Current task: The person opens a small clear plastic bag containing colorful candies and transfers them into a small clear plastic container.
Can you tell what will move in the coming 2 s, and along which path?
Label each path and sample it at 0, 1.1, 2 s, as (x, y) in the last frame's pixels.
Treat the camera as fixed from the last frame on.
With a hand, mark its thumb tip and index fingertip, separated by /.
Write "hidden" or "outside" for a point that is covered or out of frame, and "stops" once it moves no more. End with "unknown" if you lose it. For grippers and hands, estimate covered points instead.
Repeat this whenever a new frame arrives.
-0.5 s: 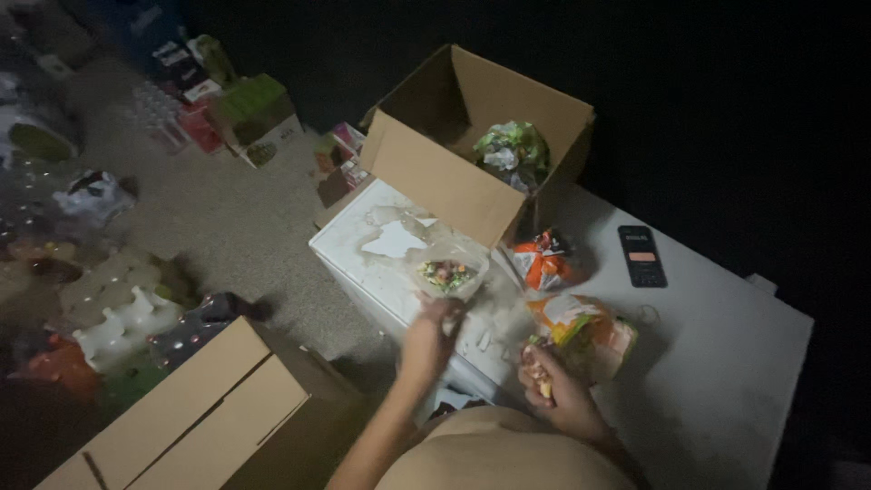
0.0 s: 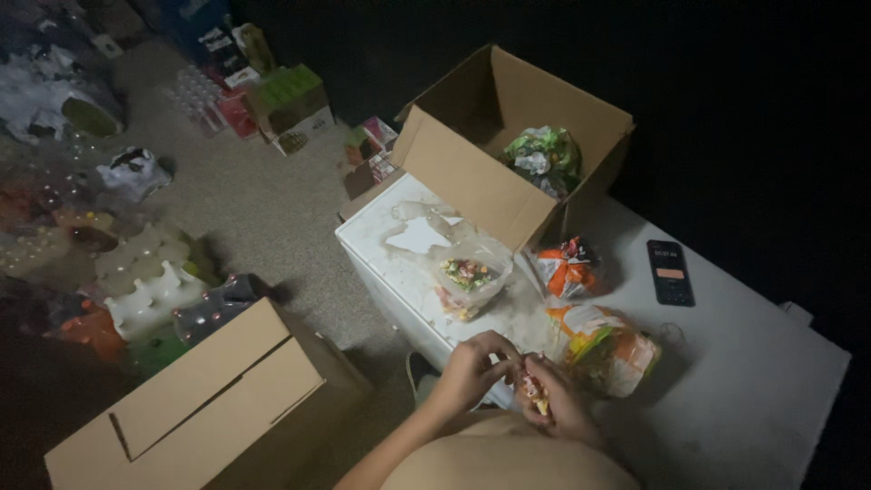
left hand: (519, 360)/(518, 363) (517, 349)/(522, 356) (541, 376)/(545, 371)
right hand: (528, 358)/(523, 375) (506, 382)/(510, 381) (541, 353)/(536, 358)

